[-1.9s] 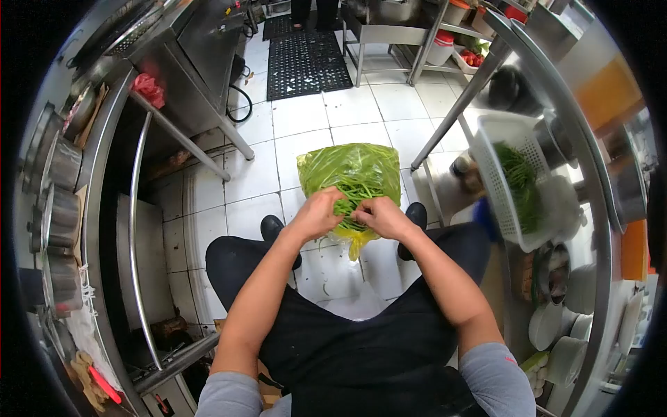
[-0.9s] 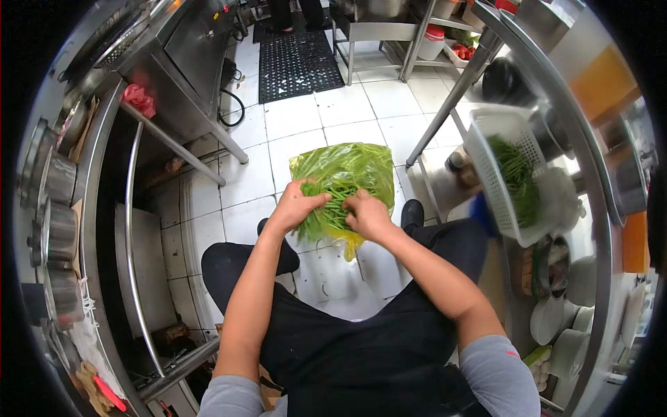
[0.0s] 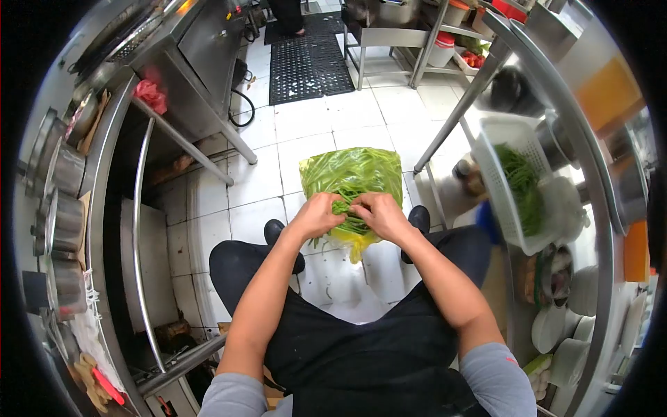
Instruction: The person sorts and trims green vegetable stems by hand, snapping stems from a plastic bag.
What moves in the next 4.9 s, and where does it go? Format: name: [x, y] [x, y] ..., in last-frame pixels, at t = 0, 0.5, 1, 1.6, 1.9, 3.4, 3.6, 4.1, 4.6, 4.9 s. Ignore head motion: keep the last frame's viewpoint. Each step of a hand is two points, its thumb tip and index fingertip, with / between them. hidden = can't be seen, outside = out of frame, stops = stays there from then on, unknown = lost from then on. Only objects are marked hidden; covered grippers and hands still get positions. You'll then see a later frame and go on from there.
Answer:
bunch of green vegetable stems: [333, 211] [330, 210] [332, 209] [318, 204] [307, 199] [314, 220] [320, 215] [324, 216] [308, 237] [308, 234]
left hand: [344, 216]/[342, 204] [343, 213]/[339, 203] [342, 212]/[337, 202] [330, 186]/[326, 184] [316, 178]/[316, 179] [332, 210]/[332, 203] [330, 198]/[330, 192] [333, 197]/[335, 191] [328, 233]/[329, 221] [332, 228]/[324, 222]
right hand: [355, 208]/[358, 208] [360, 205]/[359, 200] [359, 202]/[362, 198] [352, 209]/[349, 211] [354, 217]/[352, 212] [363, 203]/[362, 198] [347, 213]/[347, 211] [360, 202]/[360, 210] [346, 222]/[346, 221] [347, 222]/[348, 218]

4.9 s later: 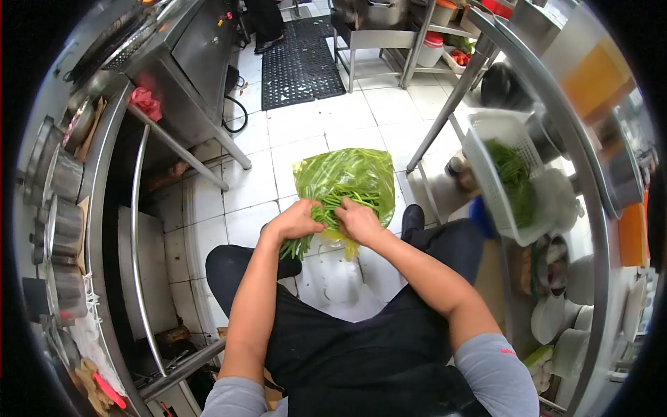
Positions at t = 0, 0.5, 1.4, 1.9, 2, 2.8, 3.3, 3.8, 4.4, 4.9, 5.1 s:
bunch of green vegetable stems: [303, 234] [322, 216] [298, 202] [303, 206] [312, 210] [312, 214] [307, 199] [298, 194] [316, 218] [318, 223] [314, 225]
left hand: [327, 227]/[318, 222] [338, 203]/[333, 195] [306, 177]/[308, 178] [308, 181]/[311, 180] [323, 188]/[325, 186] [322, 189]/[323, 187] [308, 176]/[314, 178] [296, 171]/[297, 172] [335, 197]/[332, 194] [335, 219]/[330, 209] [334, 216]/[331, 209]
right hand: [341, 221]/[342, 217] [352, 195]/[349, 190] [349, 226]/[351, 225] [351, 216]/[354, 215] [349, 210]/[352, 207] [359, 204]/[357, 200] [335, 219]/[333, 220] [353, 228]/[351, 225] [362, 198]/[355, 179] [353, 211]/[355, 208] [357, 195]/[359, 196]

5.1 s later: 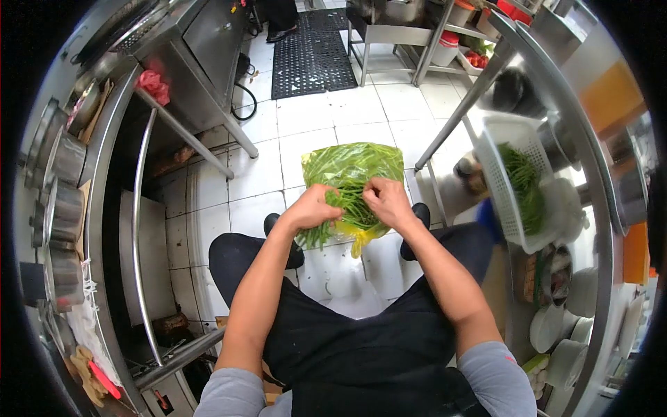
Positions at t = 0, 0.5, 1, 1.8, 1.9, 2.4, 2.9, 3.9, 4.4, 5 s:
bunch of green vegetable stems: [321, 219] [323, 209] [319, 259] [306, 254] [306, 252] [330, 211] [327, 213] [320, 207] [319, 206] [326, 211]
left hand: [342, 211]/[340, 203] [337, 193]/[338, 188] [329, 261]/[341, 246] [324, 254]/[337, 238] [326, 252]/[339, 234] [350, 202]/[342, 193] [343, 204]/[333, 198] [334, 183]/[331, 183] [330, 183]/[329, 179] [344, 190]/[344, 186]
right hand: [367, 191]/[369, 192] [353, 208]/[352, 210] [354, 229]/[347, 228] [357, 208]/[362, 206] [354, 205]/[357, 204] [353, 196]/[355, 194] [355, 201]/[354, 197] [356, 204]/[356, 206] [361, 226]/[364, 227] [366, 201]/[363, 193]

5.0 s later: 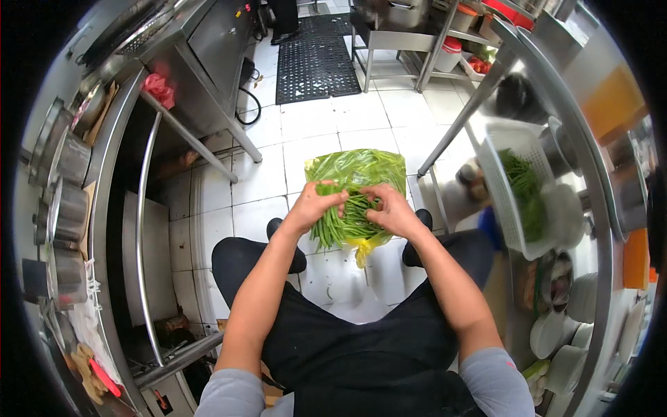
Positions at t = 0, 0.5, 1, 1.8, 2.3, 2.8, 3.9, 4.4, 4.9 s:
bunch of green vegetable stems: [328, 217] [327, 211] [317, 200] [330, 215] [335, 212] [324, 210] [309, 245] [332, 219] [332, 218]
left hand: [346, 196]/[346, 192] [336, 186]/[336, 185] [320, 173]/[324, 178] [343, 210]/[337, 195] [345, 209]/[339, 196] [336, 188]/[338, 186] [328, 237]/[341, 220] [346, 202]/[346, 196] [351, 209]/[337, 198]
right hand: [368, 208]/[365, 200] [353, 214]/[351, 214] [360, 226]/[360, 224] [361, 209]/[364, 205] [364, 209]/[366, 208] [353, 215]/[348, 213] [356, 224]/[359, 219] [352, 210]/[348, 208] [357, 199]/[356, 196]

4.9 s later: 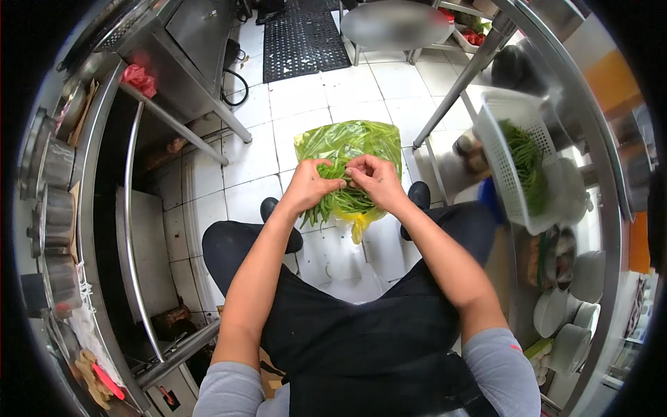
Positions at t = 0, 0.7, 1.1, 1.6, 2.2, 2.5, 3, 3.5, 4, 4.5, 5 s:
bunch of green vegetable stems: [324, 193] [323, 198] [321, 192] [318, 177] [319, 174] [317, 173] [364, 142] hidden hidden hidden hidden
left hand: [343, 183]/[329, 172] [339, 194]/[329, 181] [337, 169]/[323, 158] [327, 153]/[318, 144] [324, 151]/[317, 146] [318, 150]/[313, 144] [365, 107]/[360, 104] [538, 124]/[530, 98] [360, 161]/[357, 168] [337, 191]/[337, 172] [342, 184]/[347, 177]
right hand: [350, 172]/[348, 169] [350, 185]/[356, 184] [358, 177]/[357, 168] [346, 186]/[340, 180] [349, 187]/[348, 187] [347, 179]/[348, 181] [348, 202]/[347, 193] [327, 182]/[324, 170] [353, 180]/[354, 172] [359, 191]/[360, 179] [375, 184]/[371, 175]

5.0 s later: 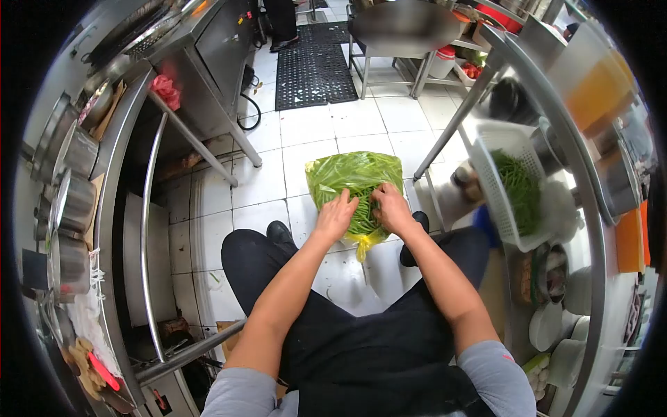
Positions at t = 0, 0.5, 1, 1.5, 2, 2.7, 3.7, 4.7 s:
left hand: [348, 209]/[353, 203] [343, 203]/[342, 197] [343, 202]/[345, 194] [346, 198]/[343, 196] [341, 181]/[338, 186] [349, 187]/[344, 193] [329, 175]/[335, 179] [354, 190]/[350, 195]
right hand: [378, 210]/[375, 202] [371, 211]/[368, 197] [368, 202]/[368, 199] [385, 182]/[381, 185] [356, 204]/[351, 208] [364, 196]/[361, 197] [362, 216]/[359, 209] [364, 203]/[363, 204]

